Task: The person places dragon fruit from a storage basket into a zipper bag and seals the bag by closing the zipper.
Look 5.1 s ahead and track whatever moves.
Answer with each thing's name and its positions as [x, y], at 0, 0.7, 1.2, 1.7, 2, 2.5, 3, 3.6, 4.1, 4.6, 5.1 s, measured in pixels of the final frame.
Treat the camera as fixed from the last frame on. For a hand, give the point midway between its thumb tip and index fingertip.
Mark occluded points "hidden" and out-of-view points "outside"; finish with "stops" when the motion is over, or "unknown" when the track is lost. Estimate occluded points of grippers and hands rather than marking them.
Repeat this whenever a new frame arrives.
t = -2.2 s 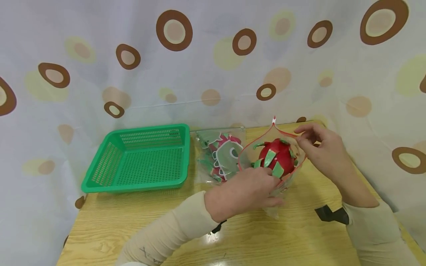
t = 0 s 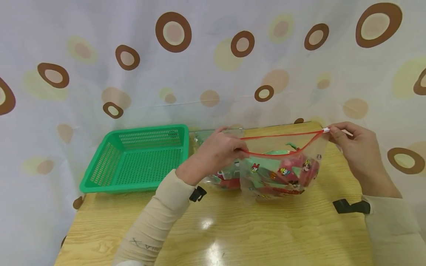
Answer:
clear Mickey-print bag with red zipper, containing dragon fruit: [281, 167] [279, 166] [276, 167] [274, 165] [271, 162] stops
left hand: [251, 157] [240, 148] [237, 141] [263, 152] [300, 168] [321, 163] [325, 147] [318, 143] [317, 144] [316, 144] [313, 145]
right hand: [325, 130] [329, 137] [322, 136] [319, 134] [319, 134] [320, 134] [320, 136] [319, 142] [319, 142] [321, 144] [318, 147]

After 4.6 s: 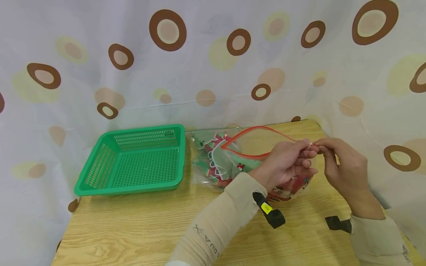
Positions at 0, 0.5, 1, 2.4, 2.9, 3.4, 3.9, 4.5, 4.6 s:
clear Mickey-print bag with red zipper, containing dragon fruit: [268, 163] [266, 163] [268, 166] [276, 173] [277, 174] [276, 175] [280, 176] stops
left hand: [314, 144] [311, 145] [311, 147] [294, 148] [292, 154] [289, 149] [270, 158] stops
right hand: [319, 143] [315, 146] [311, 148] [319, 148] [321, 149] [314, 149] [319, 149] [316, 149] [316, 148]

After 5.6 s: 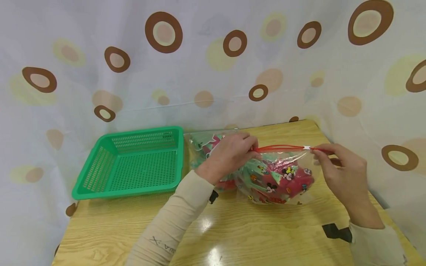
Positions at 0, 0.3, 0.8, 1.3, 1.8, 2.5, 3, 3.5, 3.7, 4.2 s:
left hand: [261, 154] [270, 151] [308, 166] [314, 160] [307, 154] [302, 154] [292, 154] [298, 161] [296, 157] [292, 159]
right hand: [316, 150] [313, 150] [311, 150] [311, 151] [310, 154] [310, 154] [311, 156] [311, 156] [309, 158] [297, 161]

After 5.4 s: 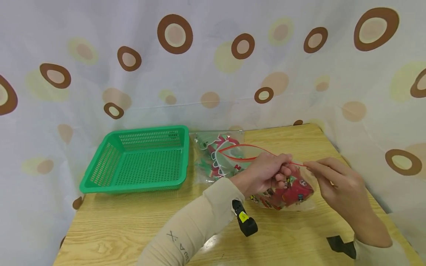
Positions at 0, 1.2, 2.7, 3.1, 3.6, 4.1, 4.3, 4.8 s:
clear Mickey-print bag with red zipper, containing dragon fruit: [276, 180] [281, 185] [281, 184] [282, 183] [278, 180] [283, 172] [285, 167] hidden
left hand: [295, 162] [246, 153] [254, 172] [257, 169] [254, 167] [257, 157] [257, 149] unknown
right hand: [310, 166] [325, 167] [321, 159] [323, 156] [301, 178] [308, 163] [310, 153] unknown

